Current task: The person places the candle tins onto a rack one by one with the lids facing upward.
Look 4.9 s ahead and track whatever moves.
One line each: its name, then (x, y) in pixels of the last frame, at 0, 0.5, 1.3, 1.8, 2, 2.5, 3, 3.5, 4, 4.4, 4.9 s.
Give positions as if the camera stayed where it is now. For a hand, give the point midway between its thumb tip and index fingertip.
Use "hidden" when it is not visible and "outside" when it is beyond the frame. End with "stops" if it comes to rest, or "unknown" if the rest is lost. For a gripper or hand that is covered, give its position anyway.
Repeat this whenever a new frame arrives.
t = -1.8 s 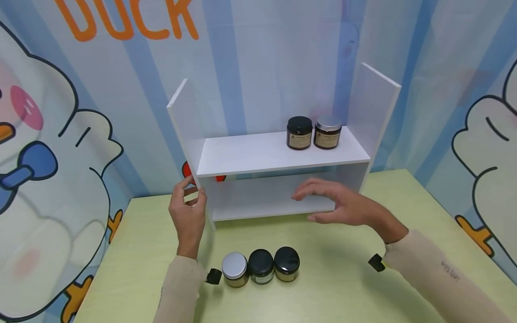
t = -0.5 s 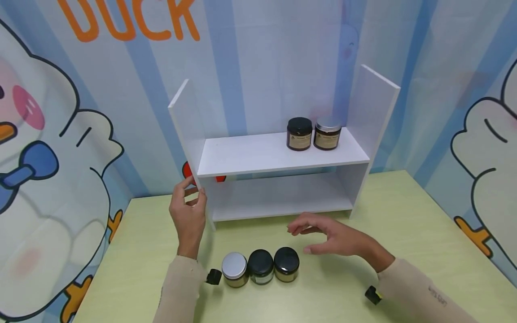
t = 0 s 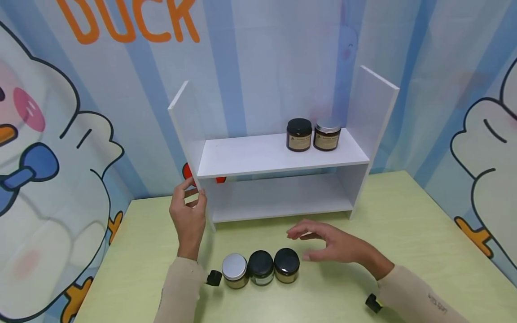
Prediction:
right hand: (293, 239) (291, 243) (286, 249) (284, 253) (283, 253) (281, 253) stops

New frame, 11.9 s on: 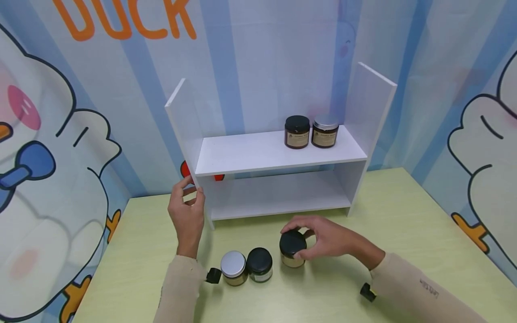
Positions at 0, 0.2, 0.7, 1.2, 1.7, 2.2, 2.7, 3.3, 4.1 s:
amber candle jar with black lid and tan label: (293, 249) (293, 248) (294, 245) (294, 241) (295, 234) (296, 226) (296, 220) (296, 210) (292, 202)
right hand: (285, 238) (285, 236) (286, 233) (286, 229) (287, 222) (289, 214) (289, 208) (289, 199) (287, 193)

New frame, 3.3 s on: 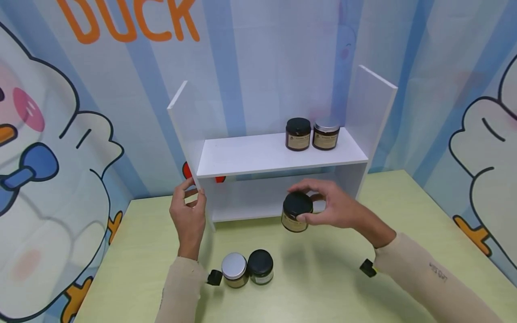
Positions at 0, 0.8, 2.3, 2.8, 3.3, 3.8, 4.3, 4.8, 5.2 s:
amber candle jar with black lid and tan label: (296, 212) (293, 204) (290, 179) (288, 169) (286, 164) (284, 161) (282, 159) (281, 157) (280, 155)
right hand: (290, 201) (288, 195) (286, 171) (284, 162) (282, 157) (279, 154) (277, 152) (276, 150) (274, 149)

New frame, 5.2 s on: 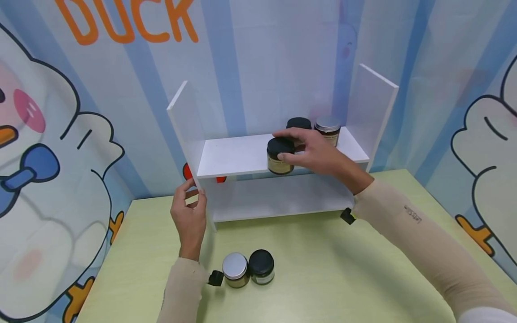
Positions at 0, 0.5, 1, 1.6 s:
right hand: (275, 149) (272, 146) (268, 144) (266, 142)

